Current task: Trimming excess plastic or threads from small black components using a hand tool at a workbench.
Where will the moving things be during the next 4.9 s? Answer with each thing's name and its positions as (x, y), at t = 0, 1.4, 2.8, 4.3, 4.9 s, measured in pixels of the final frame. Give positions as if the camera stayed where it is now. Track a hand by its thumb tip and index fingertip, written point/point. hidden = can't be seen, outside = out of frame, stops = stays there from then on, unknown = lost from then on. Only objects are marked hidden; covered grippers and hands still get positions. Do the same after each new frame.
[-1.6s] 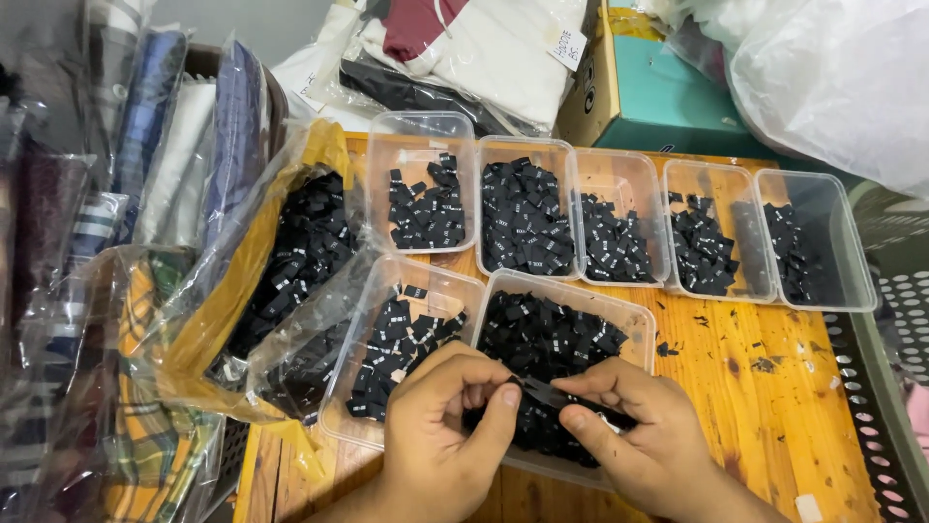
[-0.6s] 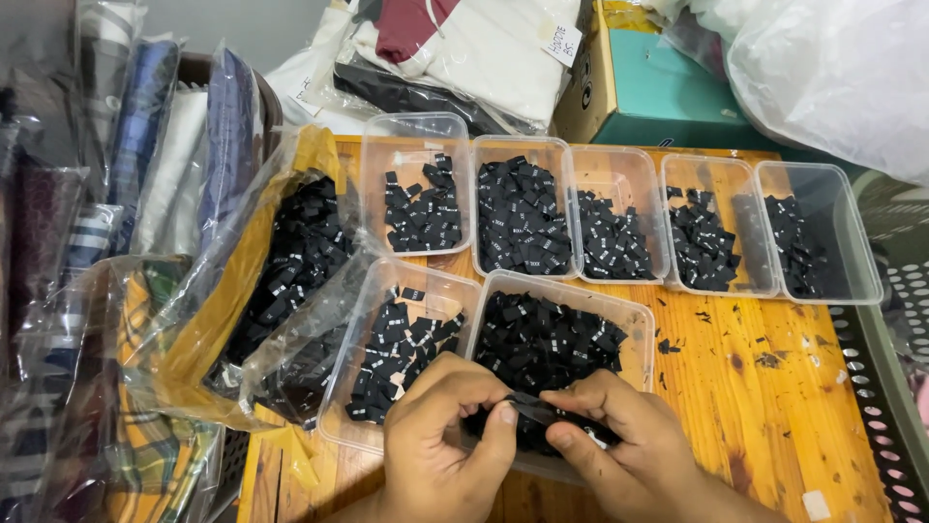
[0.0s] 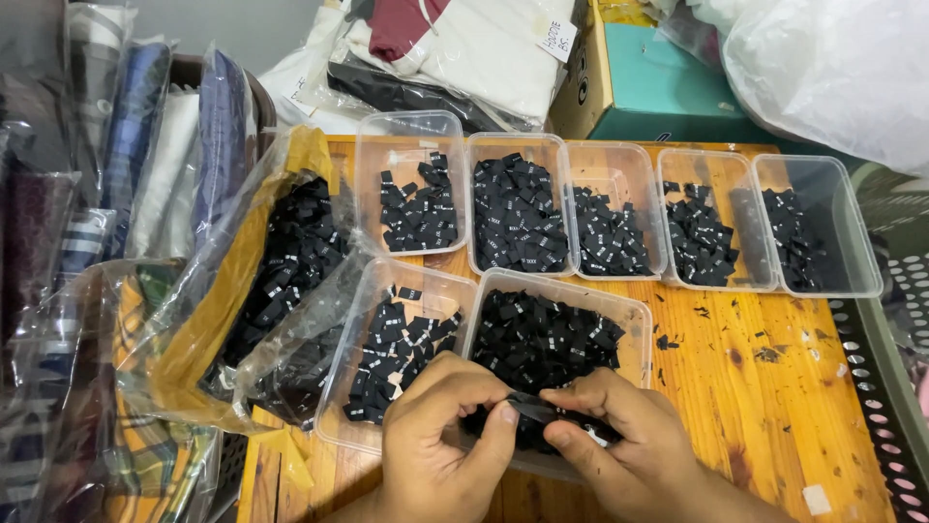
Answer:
black thread snips: (563, 415) (567, 416) (569, 418) (606, 377) (663, 337)
left hand: (509, 399)/(513, 402) (513, 405)/(516, 408) (518, 407)/(521, 410) (511, 395)/(518, 361) (435, 347)/(443, 337)
right hand: (553, 433)/(552, 397) (553, 437)/(555, 399) (556, 439)/(558, 399) (599, 385)/(594, 357) (652, 351)/(657, 321)

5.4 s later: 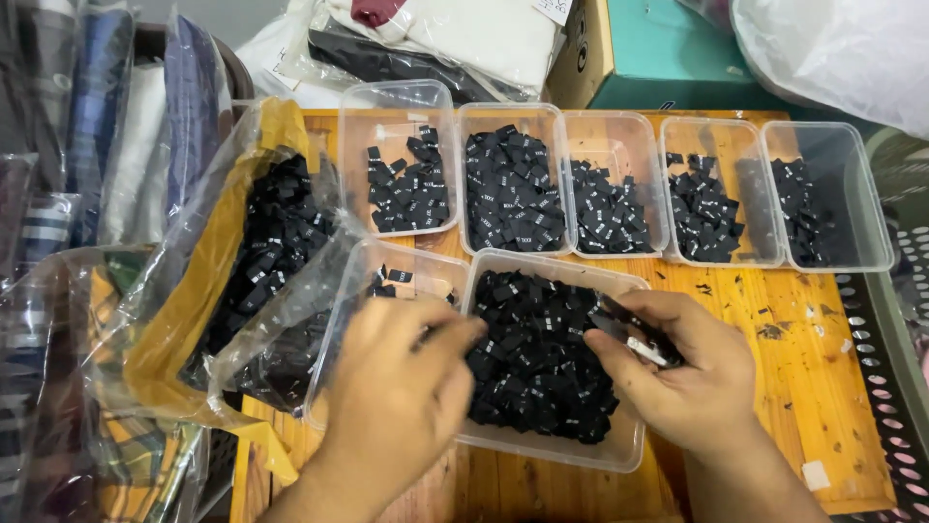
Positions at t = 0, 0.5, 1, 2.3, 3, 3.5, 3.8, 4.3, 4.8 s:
black thread snips: (636, 330) (654, 341) (648, 350) (583, 386) (565, 396) (560, 398) (558, 400) (567, 393) (579, 379)
small black size label: hidden hidden (518, 387) (492, 371) (499, 379) (503, 385) (504, 386) (506, 385) (500, 377)
left hand: (452, 354)/(476, 320) (492, 427)/(474, 437) (510, 389)/(510, 389) (492, 384)/(494, 372) (494, 384)/(497, 380) (498, 388)/(501, 384) (499, 390)/(503, 390) (499, 392)/(506, 390) (488, 381)/(499, 369)
right hand: (596, 336)/(621, 304) (622, 338)/(645, 310) (613, 350)/(633, 319) (579, 401)/(556, 369) (551, 413)/(532, 378) (547, 416)/(531, 380) (546, 418)/(534, 382) (556, 406)/(539, 375) (573, 393)/(555, 361)

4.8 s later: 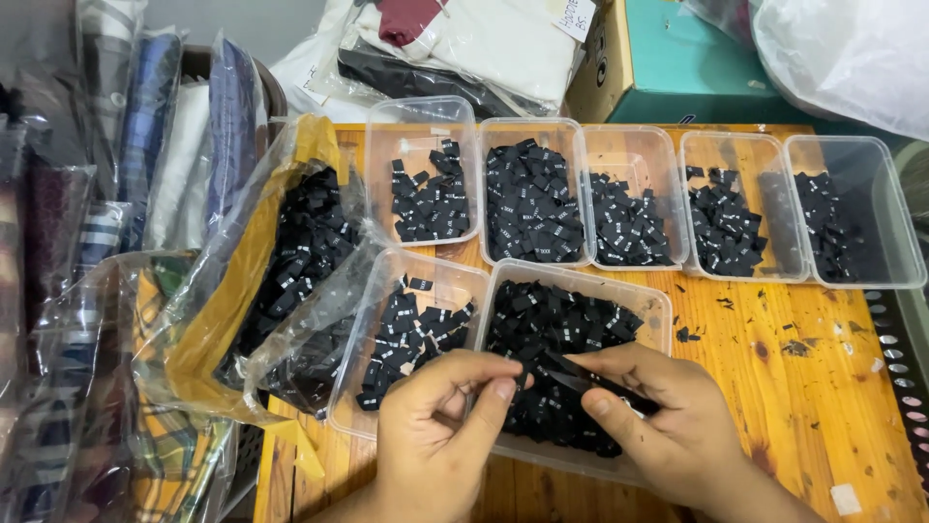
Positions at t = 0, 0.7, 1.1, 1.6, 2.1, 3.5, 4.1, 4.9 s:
black thread snips: (598, 384) (605, 382) (615, 393) (737, 313) (741, 267) (616, 452) (636, 379) (614, 386)
small black size label: (521, 378) (536, 367) (552, 374) hidden hidden hidden hidden hidden
left hand: (509, 382)/(520, 370) (514, 386)/(529, 365) (532, 410)/(566, 390) (557, 399)/(573, 356) (499, 364)/(508, 348) (534, 391)/(539, 363) (533, 397)/(530, 367) (529, 402)/(530, 373)
right hand: (592, 397)/(574, 366) (601, 391)/(583, 364) (574, 401)/(575, 388) (693, 298)/(701, 286) (726, 271)/(731, 221) (568, 391)/(553, 378) (604, 392)/(581, 372) (571, 402)/(560, 373)

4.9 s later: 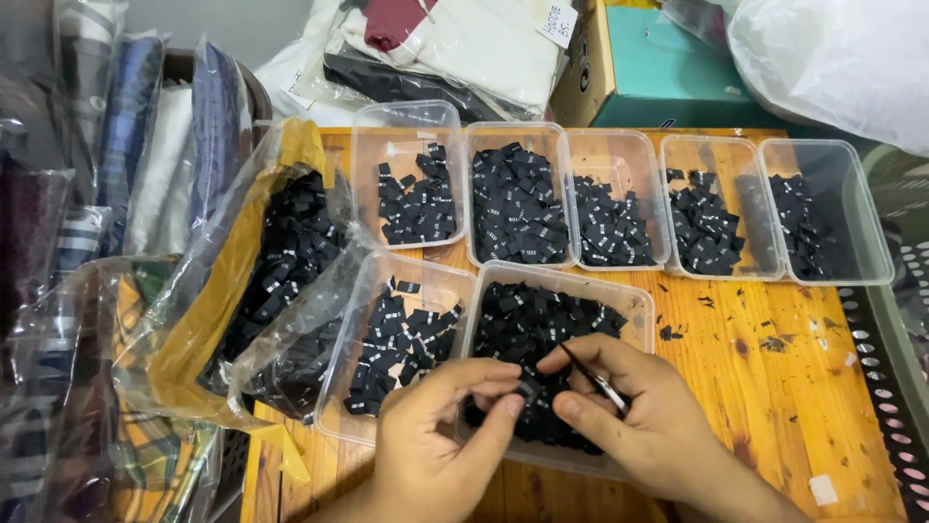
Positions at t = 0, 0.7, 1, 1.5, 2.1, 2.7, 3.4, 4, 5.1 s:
black thread snips: (599, 382) (604, 377) (603, 378) (598, 395) (588, 397) (591, 401) (590, 390) (538, 395) (530, 406)
small black size label: (527, 389) (540, 405) (544, 407) (541, 416) (531, 419) (530, 417) (523, 387) (492, 376) (496, 388)
left hand: (516, 399)/(517, 369) (492, 415)/(535, 385) (537, 427)/(546, 403) (533, 430)/(537, 422) (518, 418)/(521, 420) (512, 425)/(520, 368) (511, 395)/(520, 383) (489, 387)/(485, 387) (498, 396)/(499, 403)
right hand: (558, 398)/(547, 370) (556, 393)/(556, 404) (557, 392)/(565, 403) (550, 411)/(543, 403) (549, 410)/(538, 391) (540, 417)/(539, 404) (546, 406)/(541, 389) (550, 407)/(515, 420) (540, 412)/(532, 441)

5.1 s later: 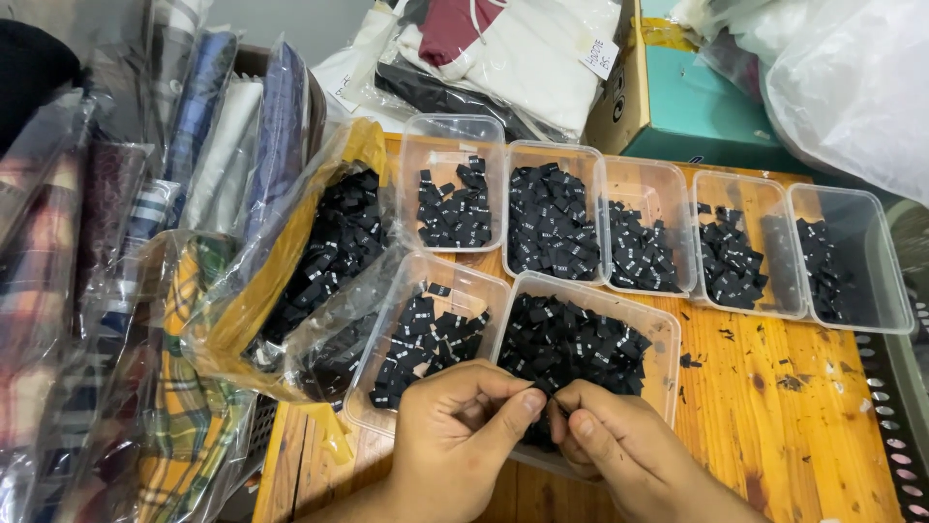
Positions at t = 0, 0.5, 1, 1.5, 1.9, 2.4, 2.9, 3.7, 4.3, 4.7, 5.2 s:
black thread snips: (563, 411) (562, 411) (562, 410) (569, 397) (565, 402) (564, 401) (566, 399) (567, 398) (565, 402) (567, 396) (618, 403)
small black size label: (537, 388) (539, 387) (541, 387) (539, 381) (536, 380) (536, 381) (538, 382) (539, 381) (535, 378) (536, 379) (563, 412)
left hand: (539, 396)/(539, 403) (537, 396)/(537, 399) (538, 394)/(538, 404) (537, 392)/(535, 392) (534, 389)/(534, 392) (535, 392)/(535, 392) (535, 392)/(534, 392) (536, 394)/(535, 394) (533, 387)/(532, 390) (533, 390)/(531, 387) (569, 424)/(556, 365)
right hand: (576, 417)/(561, 446) (572, 416)/(561, 447) (571, 417)/(566, 447) (581, 408)/(572, 442) (573, 412)/(560, 439) (573, 413)/(561, 440) (575, 411)/(560, 438) (579, 411)/(562, 438) (577, 409)/(560, 440) (579, 407)/(565, 438) (577, 412)/(578, 415)

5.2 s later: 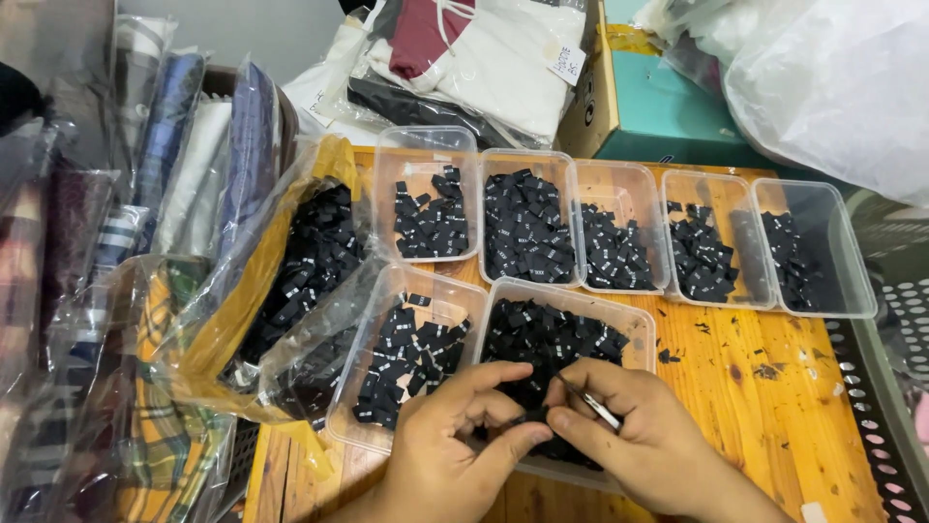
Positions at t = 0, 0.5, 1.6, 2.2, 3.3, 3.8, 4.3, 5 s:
black thread snips: (592, 404) (637, 295) (646, 299) (604, 349) hidden (605, 396) (621, 402) (650, 369)
small black size label: (539, 415) (600, 307) hidden hidden hidden hidden hidden hidden
small black size label: hidden hidden hidden hidden hidden (557, 350) (573, 350) (586, 366)
left hand: (544, 427)/(528, 370) (486, 381)/(494, 359) (488, 363)/(506, 371) (493, 344)/(504, 334) (458, 285)/(483, 284) (549, 364)/(555, 343) (570, 362)/(571, 352) (583, 369)/(583, 365)
right hand: (553, 415)/(555, 418) (598, 309)/(608, 328) (619, 293)/(617, 284) (627, 348)/(583, 306) (534, 363)/(533, 363) (600, 349)/(571, 340) (598, 351)/(584, 340) (598, 378)/(592, 368)

